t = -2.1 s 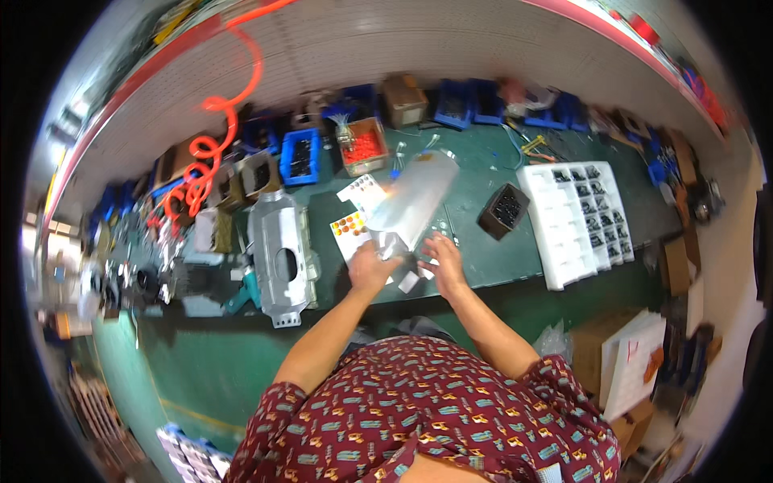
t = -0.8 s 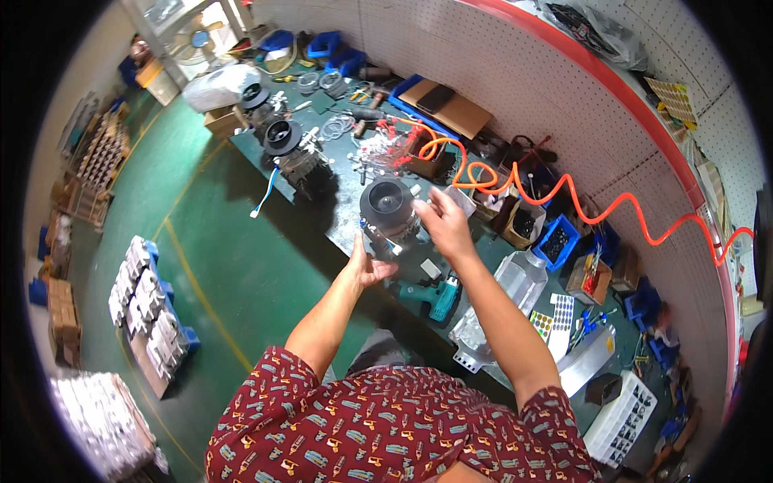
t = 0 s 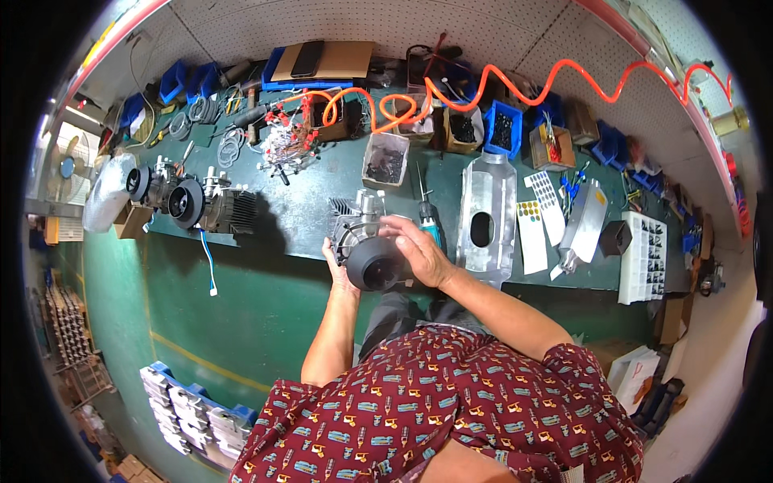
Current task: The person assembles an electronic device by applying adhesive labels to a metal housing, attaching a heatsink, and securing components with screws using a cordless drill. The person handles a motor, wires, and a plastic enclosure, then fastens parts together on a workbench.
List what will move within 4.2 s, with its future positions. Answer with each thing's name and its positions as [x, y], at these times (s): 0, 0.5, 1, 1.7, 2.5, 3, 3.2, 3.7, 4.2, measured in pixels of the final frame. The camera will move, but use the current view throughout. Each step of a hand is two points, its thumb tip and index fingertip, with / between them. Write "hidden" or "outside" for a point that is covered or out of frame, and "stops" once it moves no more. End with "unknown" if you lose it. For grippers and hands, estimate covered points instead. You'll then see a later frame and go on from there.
motor assembly with finned heatsink and black fan: [365, 238] [392, 217] [491, 213] [494, 228] [483, 220] [491, 217] stops
left hand: [324, 239]/[358, 228] [341, 198]/[375, 193] [488, 175]/[449, 151] [503, 210]/[475, 168] [441, 252]/[437, 254] [436, 231]/[432, 221] [398, 217]/[405, 214] [372, 161]/[380, 159] [396, 128]/[398, 126]
right hand: [400, 240]/[386, 222] [440, 256]/[422, 253] [504, 266]/[469, 259] [490, 271]/[439, 283] [488, 260]/[494, 269] [521, 251]/[520, 255] [530, 258]/[529, 261] [524, 290]/[523, 293] [518, 312]/[517, 313]

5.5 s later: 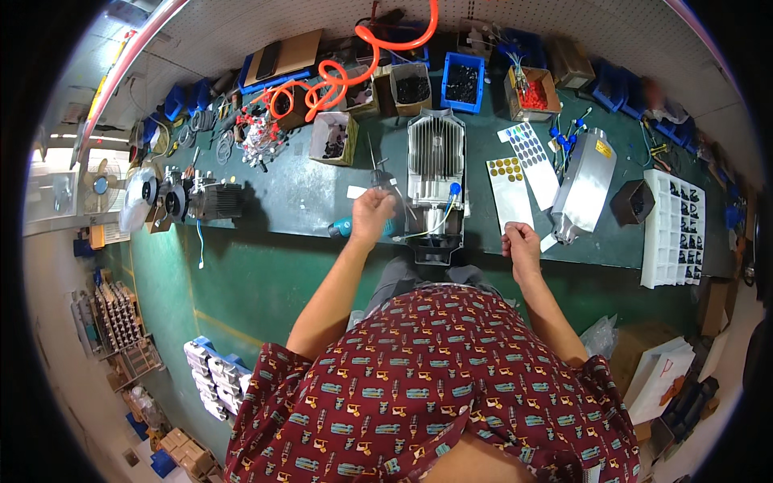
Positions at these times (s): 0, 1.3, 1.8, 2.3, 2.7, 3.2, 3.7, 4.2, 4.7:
sensor wire with red connector: hidden hidden hidden hidden hidden [254, 133] [244, 123] [342, 172] [408, 241]
left hand: [392, 196]/[391, 197] [399, 217]/[392, 224] [376, 240]/[375, 256] [358, 275]/[358, 284] [300, 188]/[296, 187] [264, 129]/[264, 132] [249, 132]/[253, 130] [312, 185]/[317, 173] [339, 121]/[343, 120]
right hand: [509, 226]/[507, 228] [509, 238]/[506, 240] [512, 213]/[509, 214] [498, 166]/[496, 168] [505, 183]/[502, 185] [459, 194]/[457, 196] [389, 177]/[389, 178] [360, 139]/[352, 146] [435, 209]/[423, 216]

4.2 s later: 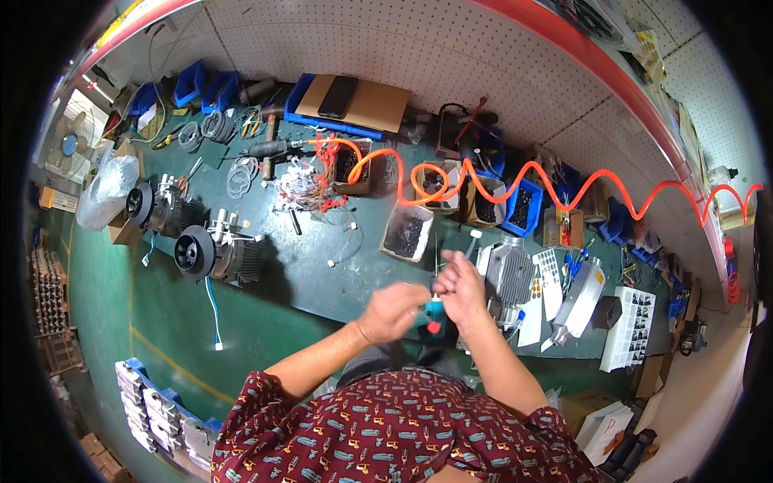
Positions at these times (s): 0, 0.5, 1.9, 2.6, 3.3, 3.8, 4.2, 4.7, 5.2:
sensor wire with red connector: [440, 287] [478, 354] [467, 314] [517, 325] [505, 313] [503, 298] [504, 303] stops
small metal spring clip: hidden hidden hidden hidden hidden hidden hidden [509, 245] [537, 264]
left hand: [405, 294]/[419, 285] [385, 199]/[386, 197] [458, 316]/[461, 316] [524, 292]/[520, 293] [509, 294]/[506, 298] [499, 285]/[500, 290] [501, 286]/[499, 289] [498, 291]/[493, 270] [499, 293]/[493, 274]
right hand: [457, 255]/[444, 258] [506, 331]/[494, 334] [475, 306]/[464, 312] [568, 294]/[558, 288] [517, 273]/[511, 267] [511, 257]/[515, 246] [503, 266]/[508, 246] [509, 251]/[508, 243] [538, 260]/[537, 255]

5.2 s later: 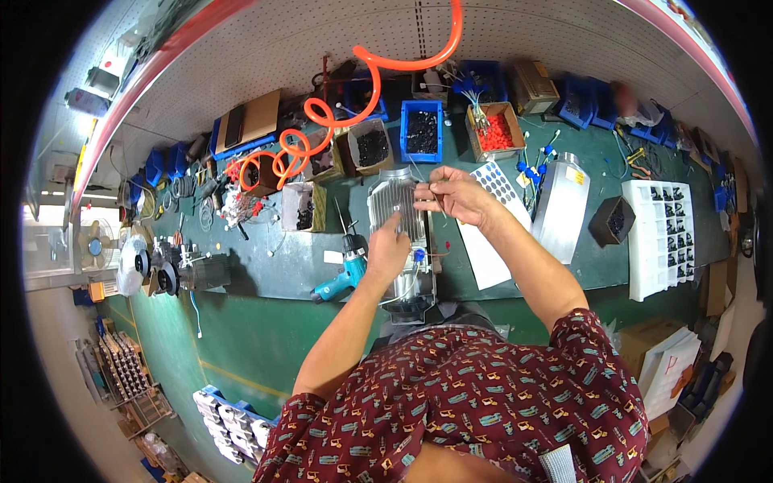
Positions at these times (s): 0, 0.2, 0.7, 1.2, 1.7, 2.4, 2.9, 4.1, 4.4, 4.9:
small metal spring clip: [432, 190] [437, 189] [458, 146] [426, 144] [413, 139] [394, 188] [400, 209] [406, 239] stops
left hand: [403, 235]/[398, 216] [403, 234]/[395, 213] [401, 233]/[393, 211] [402, 234]/[395, 212] [405, 236]/[398, 217] [405, 236]/[398, 215] [412, 236]/[402, 219] [385, 255]/[401, 240] stops
right hand: [432, 184]/[427, 179] [438, 188]/[426, 174] [442, 156]/[433, 157] [414, 162]/[409, 157] [405, 165]/[402, 165] [400, 191]/[393, 190] [406, 208]/[398, 206] [405, 250]/[413, 239] [412, 248]/[414, 243] [406, 245]/[417, 240]

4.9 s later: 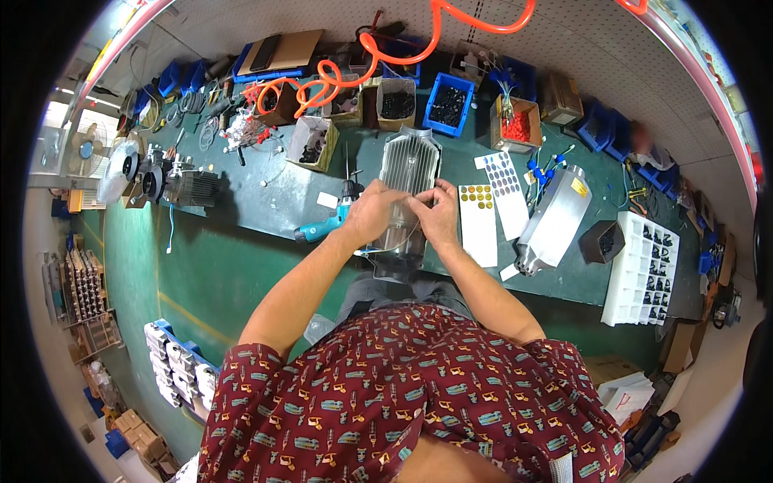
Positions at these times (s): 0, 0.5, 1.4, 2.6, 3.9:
left hand: [384, 205]/[402, 196] [379, 212]/[390, 190] [344, 230]/[353, 221] [370, 216]/[365, 215] [360, 180]/[362, 184]
right hand: [408, 203]/[420, 201] [419, 198]/[439, 188] [471, 210]/[465, 211] [484, 300]/[481, 303] [481, 325]/[484, 325]

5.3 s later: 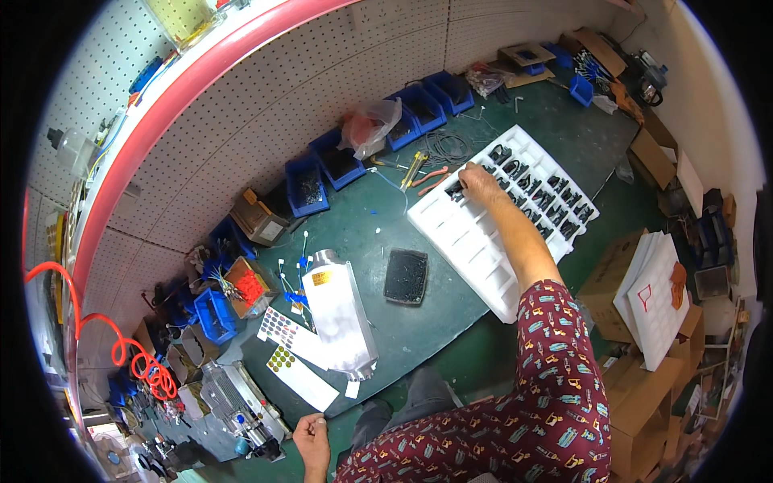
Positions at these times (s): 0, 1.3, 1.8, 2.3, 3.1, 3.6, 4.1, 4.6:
black controller module with cables: [458, 190] [293, 468] outside outside outside outside outside outside
left hand: [321, 420]/[323, 420] [295, 413]/[295, 400] [238, 473]/[225, 471] outside/[215, 482] outside/[243, 469] [271, 478]/[246, 467] outside/[257, 467] [271, 477]/[249, 460]
right hand: [466, 188]/[466, 184] [309, 418]/[288, 382] outside outside [243, 448]/[249, 448] [264, 471]/[265, 466] [259, 450]/[252, 443] [247, 446]/[250, 443]

